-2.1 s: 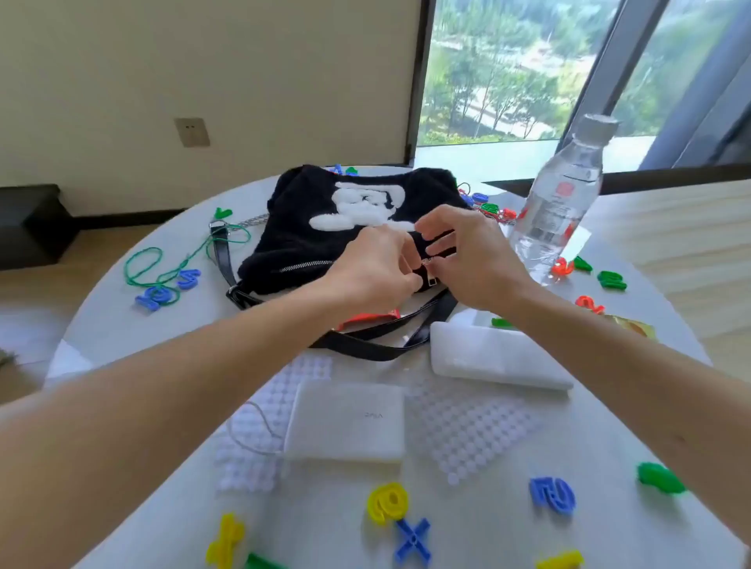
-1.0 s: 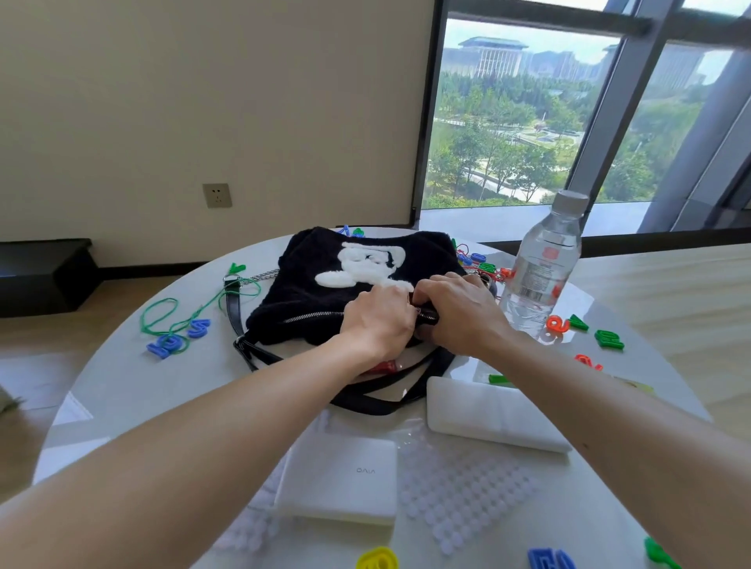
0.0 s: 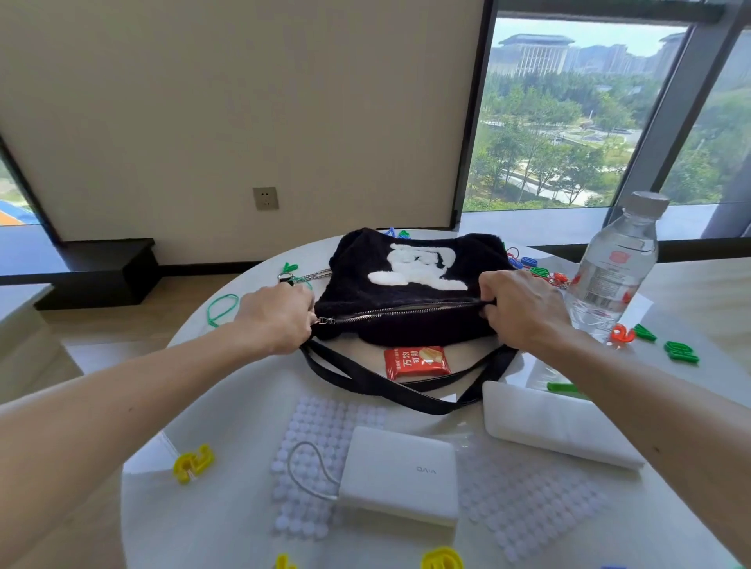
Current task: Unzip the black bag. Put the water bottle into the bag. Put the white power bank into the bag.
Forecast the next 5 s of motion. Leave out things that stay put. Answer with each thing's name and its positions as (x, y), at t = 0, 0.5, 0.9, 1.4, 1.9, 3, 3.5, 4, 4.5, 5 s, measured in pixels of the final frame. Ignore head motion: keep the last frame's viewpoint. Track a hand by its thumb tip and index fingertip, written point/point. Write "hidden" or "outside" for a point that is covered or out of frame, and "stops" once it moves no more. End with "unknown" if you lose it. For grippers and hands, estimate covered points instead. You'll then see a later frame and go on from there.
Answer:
black plush bag: (413, 285) (420, 286) (430, 285) (441, 283) (439, 280) (450, 253) (436, 254) (431, 274) (427, 283) (437, 289)
clear water bottle: (614, 267) (614, 267) (614, 267) (610, 282) (638, 180) (416, 265) (410, 262) (431, 272) stops
left hand: (312, 307)/(305, 314) (366, 308)/(378, 312) (395, 313)/(395, 299) (396, 321)/(413, 268) (400, 257)/(429, 209) (401, 256)/(435, 180) (399, 256)/(429, 185) (407, 302)/(415, 225) (394, 293)/(405, 236) (398, 280)/(420, 242)
right hand: (490, 303)/(489, 303) (468, 317)/(465, 282) (600, 289)/(657, 228) (573, 298)/(635, 247) (572, 216)/(620, 159) (437, 273)/(423, 233) (438, 275)/(429, 252) (466, 304)/(460, 225) (459, 316)/(443, 268) (551, 478)/(537, 409)

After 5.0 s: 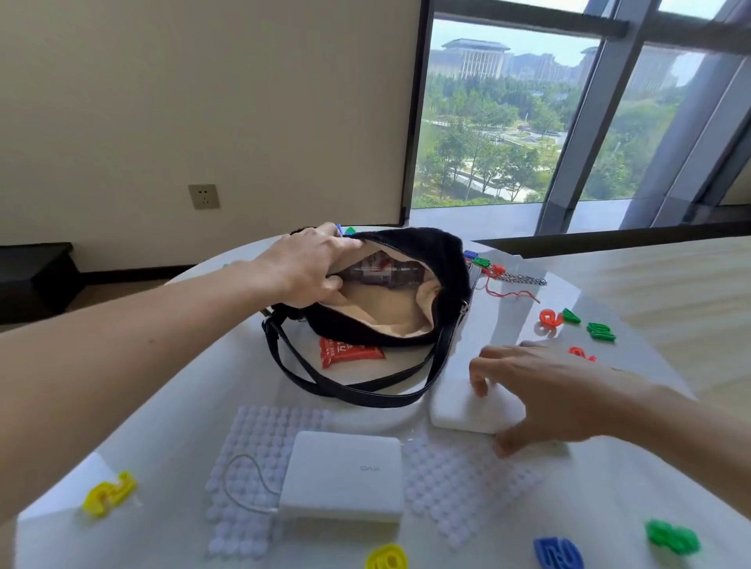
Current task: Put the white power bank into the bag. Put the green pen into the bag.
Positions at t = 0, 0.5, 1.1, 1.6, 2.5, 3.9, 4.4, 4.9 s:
black plush bag: (381, 285) (380, 280) (379, 269) (377, 273) (377, 275) (381, 293) (373, 306) (372, 291)
long white power bank: (487, 407) (499, 310) (407, 300) (355, 294) hidden (381, 313) stops
white power bank with cable loop: (344, 474) (344, 474) (344, 474) (344, 474) (391, 323) (365, 302) stops
green pen: (527, 371) (527, 371) (527, 371) (527, 371) (527, 371) (527, 371) (528, 355) (375, 335)
left hand: (341, 278)/(362, 239) (329, 273)/(362, 221) (341, 295)/(374, 220) (331, 297)/(363, 231) (340, 323)/(359, 238) (356, 325)/(382, 285) (329, 375)/(347, 320) (323, 328)/(346, 305)
right hand: (491, 461)/(477, 396) (477, 334)/(456, 292) (346, 285)/(332, 244) (366, 292)/(363, 280) (389, 358)/(378, 309) (532, 299)/(528, 282) (547, 364)/(549, 360) (401, 338)/(410, 337)

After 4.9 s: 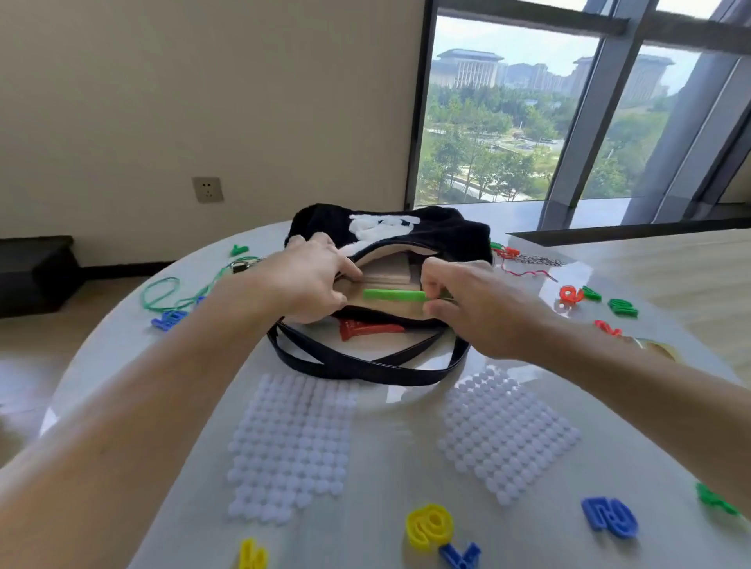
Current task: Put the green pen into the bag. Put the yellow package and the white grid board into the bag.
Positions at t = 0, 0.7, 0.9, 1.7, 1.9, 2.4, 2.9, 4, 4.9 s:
green pen: (401, 294) (363, 260) (362, 260) hidden hidden hidden (378, 267) (378, 267) hidden
yellow snack package: (657, 350) (657, 350) (657, 350) (663, 369) (643, 359) (522, 347) (466, 343) (527, 369) (525, 348)
white dotted grid sheet: (293, 443) (293, 443) (293, 443) (293, 443) (293, 443) (293, 443) (297, 441) (308, 407) (358, 302)
white dotted grid sheet: (507, 432) (507, 432) (507, 432) (507, 432) (507, 432) (507, 432) (507, 432) (500, 434) (494, 413)
left hand: (343, 295)/(365, 273) (332, 255)/(353, 218) (334, 269)/(351, 225) (425, 350)/(449, 311) (418, 362)/(441, 315) (398, 353)/(414, 339) (297, 393)/(287, 375) (314, 394)/(310, 384) (341, 294)/(359, 288)
right hand: (426, 301)/(436, 298) (384, 289)/(378, 277) (384, 297)/(381, 291) (604, 359)/(630, 324) (616, 368)/(617, 334) (534, 361)/(498, 310) (457, 351)/(449, 307) (487, 417)/(503, 362) (493, 406)/(496, 356)

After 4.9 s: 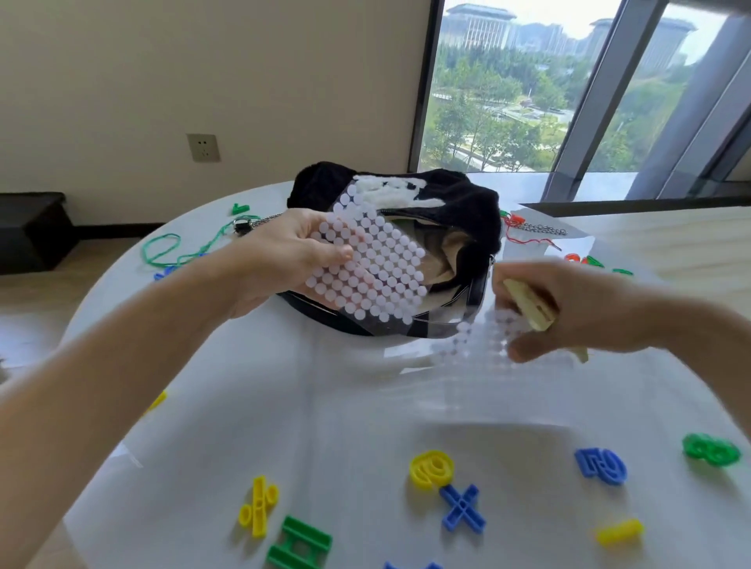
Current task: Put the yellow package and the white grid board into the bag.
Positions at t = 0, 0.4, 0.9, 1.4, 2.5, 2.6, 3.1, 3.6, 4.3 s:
black plush bag: (405, 217) (405, 217) (405, 217) (405, 217) (406, 206) (407, 200) (398, 207) (402, 219) (403, 224)
yellow snack package: (534, 307) (495, 247) (469, 257) (462, 288) hidden hidden hidden (397, 235) (397, 235)
white dotted grid sheet: (366, 260) (413, 258) (421, 267) (440, 262) hidden hidden hidden (389, 207) (389, 207)
white dotted grid sheet: (499, 370) (457, 294) (459, 301) (490, 298) hidden hidden hidden hidden hidden
left hand: (349, 252)/(368, 246) (408, 205)/(437, 257) (423, 247)/(443, 253) (421, 218)/(434, 261) (353, 223)/(359, 190) (349, 222)/(358, 187) (370, 228)/(375, 181) (364, 227)/(363, 183) (353, 237)/(359, 187)
right hand: (497, 363)/(503, 315) (433, 266)/(469, 239) (455, 253)/(458, 236) (458, 302)/(445, 268) (358, 230)/(381, 205) (369, 218)/(375, 208) (369, 242)/(373, 244) (381, 303)/(364, 294) (377, 311)/(364, 283)

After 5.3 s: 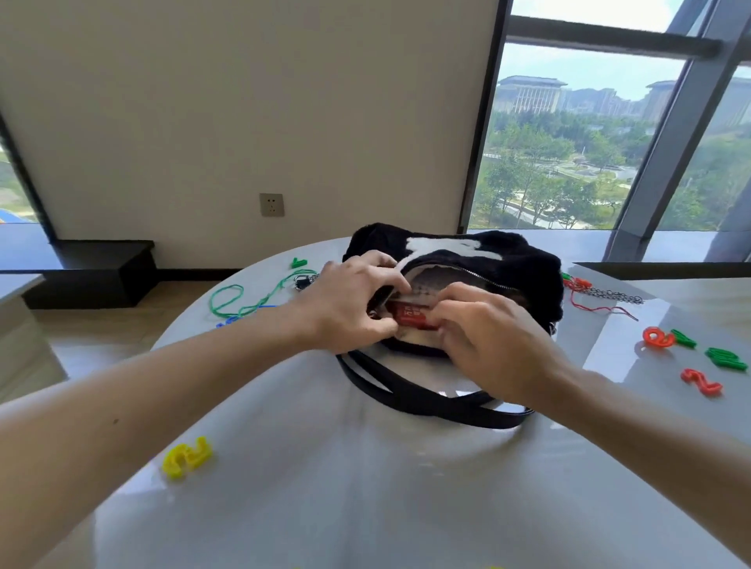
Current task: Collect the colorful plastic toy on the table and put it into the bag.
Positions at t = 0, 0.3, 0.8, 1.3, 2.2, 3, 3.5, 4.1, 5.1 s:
green string with blue plastic numbers: (235, 307) (235, 307) (191, 307) (154, 304) (172, 381) (248, 521) (252, 528) (259, 510) (182, 305)
small green plastic piece: (298, 263) (298, 263) (298, 263) (284, 280) hidden hidden hidden hidden hidden
yellow plastic division sign: outside outside outside outside outside (313, 554) (344, 539) (362, 499) hidden
green plastic equals sign: hidden hidden hidden hidden outside outside (379, 510) (390, 499) (243, 383)
left hand: (399, 321)/(410, 289) (271, 301)/(262, 271) (264, 322)/(279, 304) (258, 324)/(255, 291) (251, 375)/(273, 357) (320, 486)/(332, 443) (334, 476)/(303, 482) (321, 446)/(268, 466) (263, 309)/(253, 327)
right hand: (445, 329)/(429, 328) (401, 340)/(392, 337) (289, 260)/(284, 243) (287, 281)/(275, 278) (318, 350)/(307, 329) outside outside/(333, 544) (344, 562)/(351, 510) (180, 340)/(257, 320)

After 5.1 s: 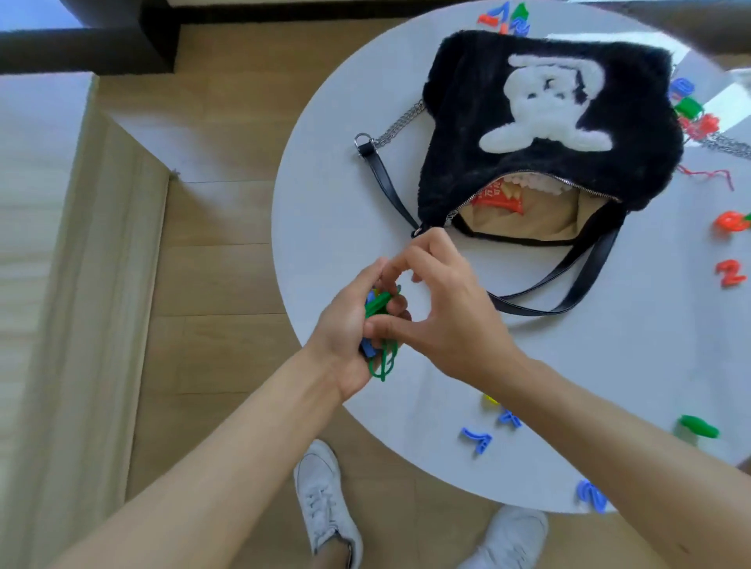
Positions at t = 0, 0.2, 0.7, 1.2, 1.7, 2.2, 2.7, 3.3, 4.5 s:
black plush bag: (546, 131) (546, 131) (546, 131) (546, 131) (546, 131) (546, 131) (546, 131) (546, 131) (532, 115)
green string with blue plastic numbers: (377, 346) (357, 343) (380, 356) (485, 400) (471, 430) (518, 443) (552, 456) (672, 410) (550, 236)
yellow plastic number: (334, 311) (334, 311) (409, 303) (500, 360) (481, 389) (527, 395) (560, 409) hidden hidden
green plastic equals sign: (377, 305) (354, 313) (383, 343) (477, 384) (462, 410) (507, 416) (539, 431) hidden hidden
blue plastic number five: hidden (612, 415) (612, 415) (612, 415) (607, 412) (592, 432) (613, 405) hidden (543, 204)
yellow plastic minus sign: hidden hidden (601, 424) (603, 424) (604, 424) (604, 428) (626, 397) hidden hidden
blue plastic number two: (593, 495) (593, 495) (593, 495) (600, 463) (606, 437) (611, 441) (616, 445) stops
left hand: (385, 259)/(388, 291) (361, 277)/(354, 296) (393, 300)/(401, 317) (514, 330)/(510, 360) (492, 365)/(491, 388) (536, 373)/(534, 396) (569, 385)/(567, 410) (665, 315)/(741, 338) (548, 185)/(563, 194)
right hand: (358, 325)/(388, 284) (395, 306)/(409, 282) (396, 308)/(413, 293) (546, 410)/(574, 341) (571, 426)/(584, 394) (577, 408)/(601, 412) (612, 392)/(614, 398) (687, 340)/(660, 314) (634, 72)/(628, 82)

